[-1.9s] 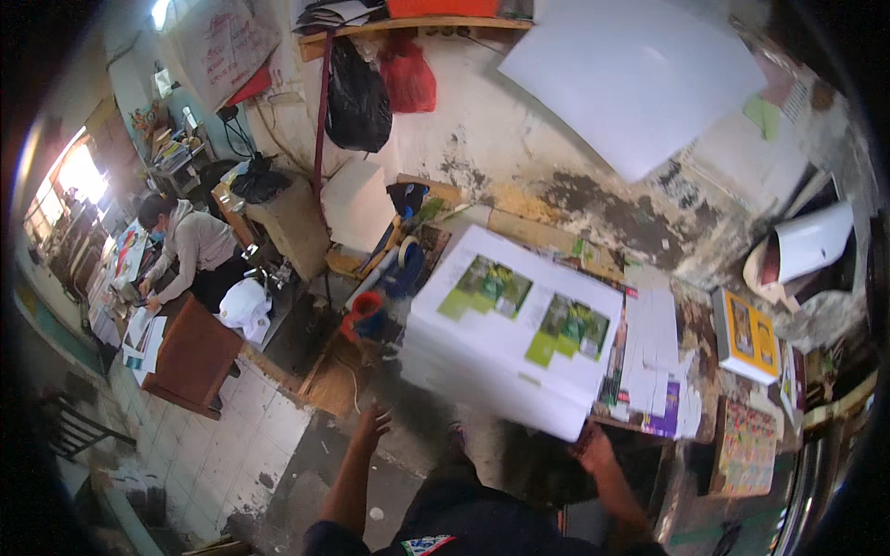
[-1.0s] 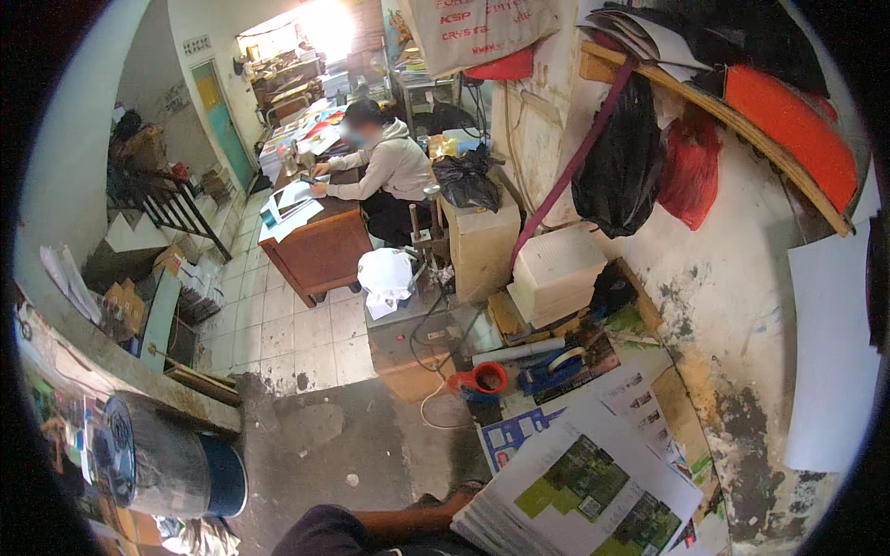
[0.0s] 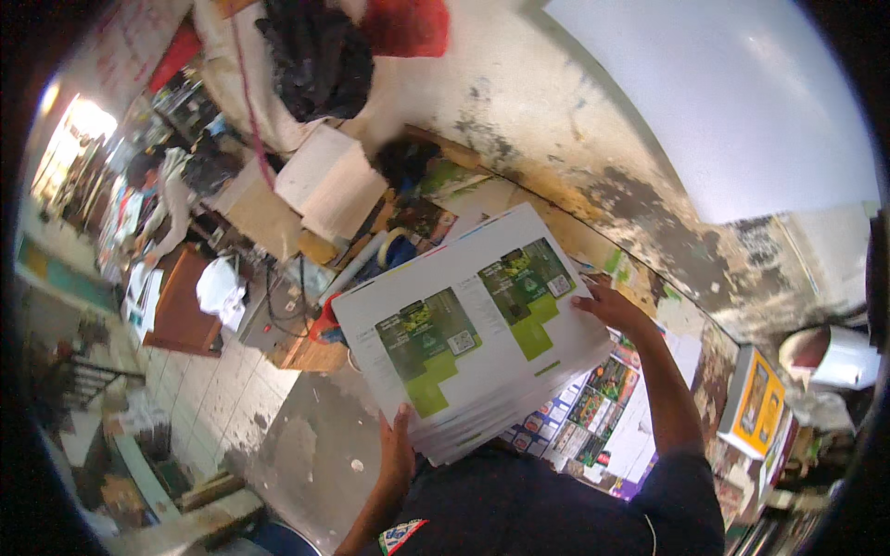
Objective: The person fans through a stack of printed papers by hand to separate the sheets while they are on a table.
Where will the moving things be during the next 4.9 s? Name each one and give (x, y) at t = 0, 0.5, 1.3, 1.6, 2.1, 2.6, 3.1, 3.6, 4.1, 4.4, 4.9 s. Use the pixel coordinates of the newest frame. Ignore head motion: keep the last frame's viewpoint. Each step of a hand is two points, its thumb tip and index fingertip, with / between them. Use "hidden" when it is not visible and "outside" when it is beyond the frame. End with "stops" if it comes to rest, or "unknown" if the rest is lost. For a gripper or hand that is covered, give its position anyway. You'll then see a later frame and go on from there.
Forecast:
thick stack of green-printed sheets: (466, 327) (461, 366) (544, 423) (621, 488) (636, 482) (653, 460) (655, 477) (654, 483) (652, 482) (648, 482) (639, 473)
left hand: (399, 407)/(396, 394) (344, 385)/(360, 383) (415, 441)/(424, 428) (565, 435)/(556, 442) (578, 401)/(562, 398) (566, 389)/(586, 397) (570, 401)/(596, 420) (532, 395)/(568, 374) (631, 469)/(642, 411) (524, 377)/(557, 357) (647, 344)/(638, 386)
right hand: (571, 298)/(577, 294) (559, 405)/(567, 398) (639, 412)/(616, 420) (705, 464)/(673, 475) (723, 488)/(706, 479) (726, 474)/(712, 466) (727, 488)/(703, 483) (740, 504)/(727, 486) (711, 488)/(733, 459) (740, 492)/(725, 474) (733, 414)/(709, 422)

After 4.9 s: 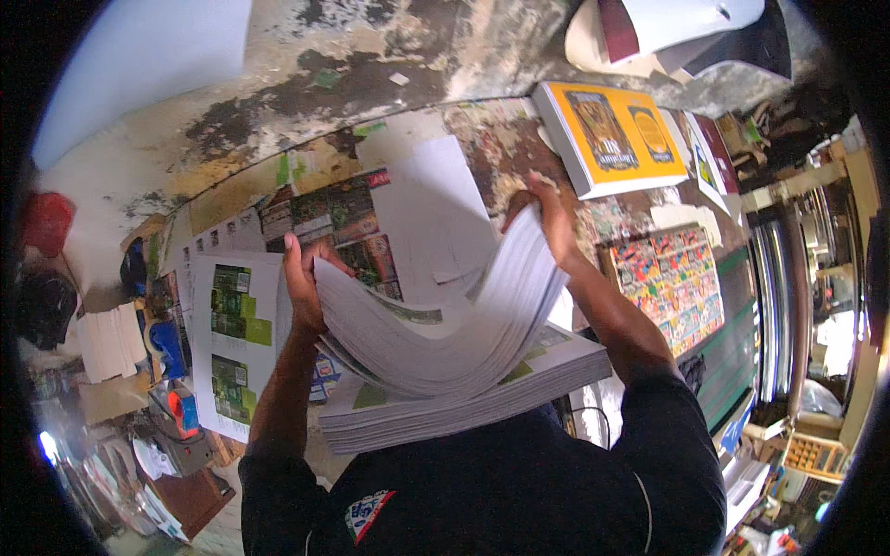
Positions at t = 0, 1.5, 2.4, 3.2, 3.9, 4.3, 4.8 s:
thick stack of green-printed sheets: (438, 347) (422, 341) (436, 350) (433, 360) (406, 351) (417, 275) (422, 278)
left hand: (281, 234)/(330, 270) (298, 390)/(252, 320) (242, 409)/(252, 354) (384, 403)/(323, 317) (366, 388)/(326, 313) (353, 322)/(325, 272) (351, 322)/(323, 272)
right hand: (536, 175)/(513, 209) (621, 273)/(592, 219) (665, 267)/(631, 219) (543, 331)/(535, 266) (491, 373)/(465, 306) (473, 336)/(435, 311) (475, 345)/(465, 338)

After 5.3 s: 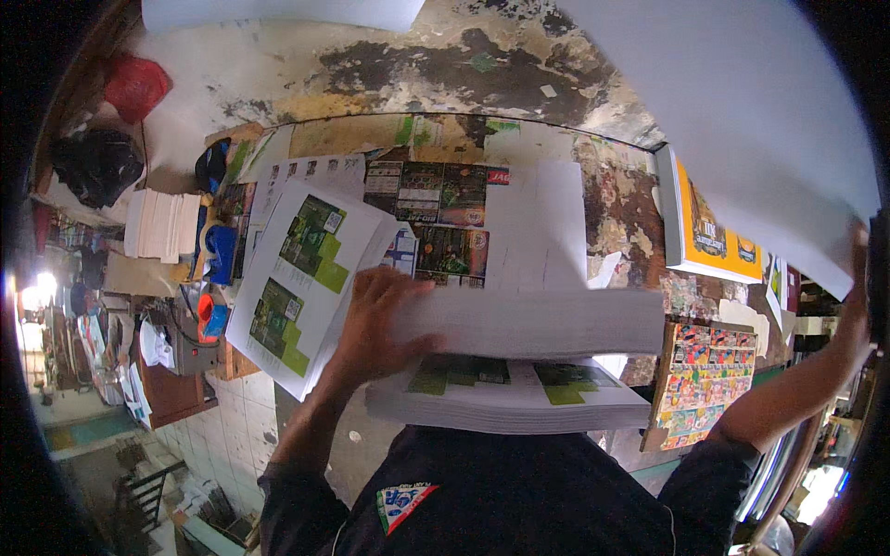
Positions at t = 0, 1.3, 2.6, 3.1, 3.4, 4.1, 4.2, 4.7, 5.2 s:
thick stack of green-printed sheets: (528, 322) (514, 355) (520, 345) (526, 331) (527, 298) (550, 200) (550, 190) (529, 186) (524, 191)
left hand: (442, 342)/(425, 287) (327, 290)/(385, 257) (432, 380)/(430, 291) (441, 362)/(440, 292) (440, 323)/(433, 257) (489, 206)/(457, 149) (504, 187)/(451, 145) (474, 194)/(430, 146) (447, 193)/(424, 136)
right hand: (834, 244)/(836, 226) (665, 296)/(625, 281) (604, 380)/(609, 304) (591, 374)/(613, 302) (598, 338)/(625, 286) (610, 237)/(640, 185) (596, 220)/(635, 182) (569, 219)/(620, 182) (555, 222)/(603, 193)

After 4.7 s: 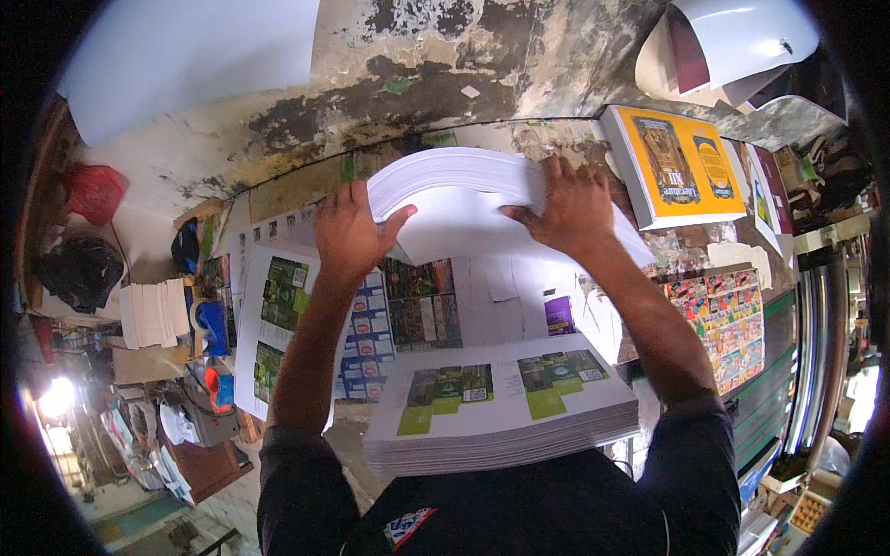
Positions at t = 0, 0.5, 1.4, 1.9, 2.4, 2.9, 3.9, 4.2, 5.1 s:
thick stack of green-printed sheets: (462, 197) (458, 204) (503, 226) (496, 234) (550, 268) (555, 276) (532, 283) (556, 275) (556, 279)
left hand: (413, 220)/(362, 186) (388, 226)/(354, 178) (413, 228)/(375, 176) (461, 258)/(451, 193) (440, 277)/(438, 217) (439, 275)/(440, 220) (436, 272)/(441, 216) (433, 272)/(439, 214) (433, 273)/(433, 212)
right hand: (512, 217)/(555, 163) (498, 224)/(541, 180) (470, 234)/(507, 193) (509, 261)/(528, 206) (622, 348)/(658, 288) (611, 358)/(654, 296) unknown

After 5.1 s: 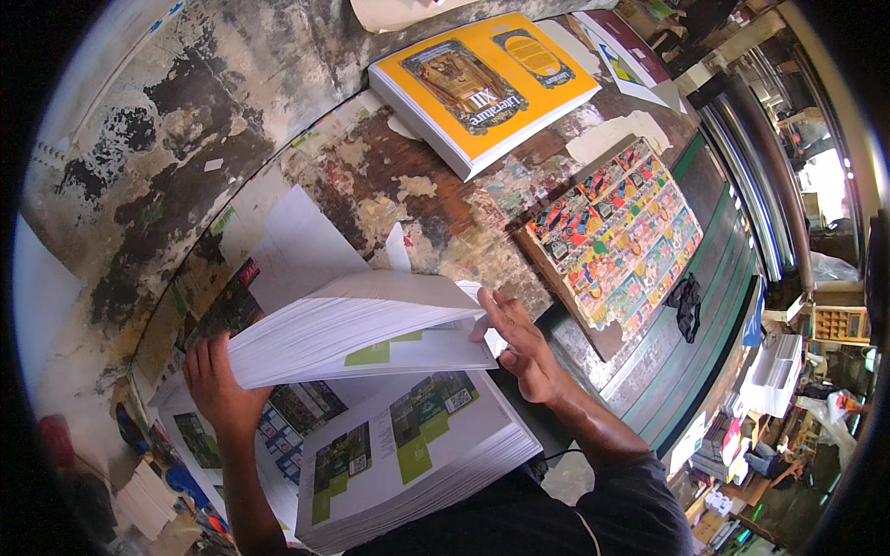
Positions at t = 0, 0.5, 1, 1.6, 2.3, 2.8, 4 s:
right hand: (498, 362)/(482, 290) (499, 367)/(481, 298) (499, 366)/(480, 299) (508, 373)/(486, 314) (508, 358)/(477, 292) (510, 358)/(476, 295) (505, 351)/(471, 289)

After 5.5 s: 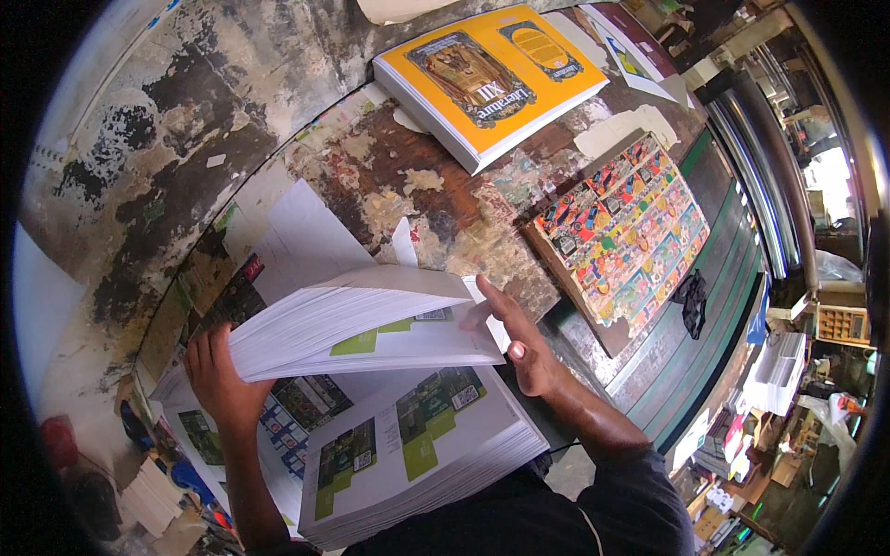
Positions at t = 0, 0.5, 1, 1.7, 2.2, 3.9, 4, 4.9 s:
right hand: (516, 343)/(472, 291) (511, 348)/(471, 286) (513, 348)/(471, 289) (502, 347)/(467, 287) (506, 343)/(467, 298) (499, 329)/(460, 266) (498, 332)/(460, 266) (503, 346)/(456, 284)

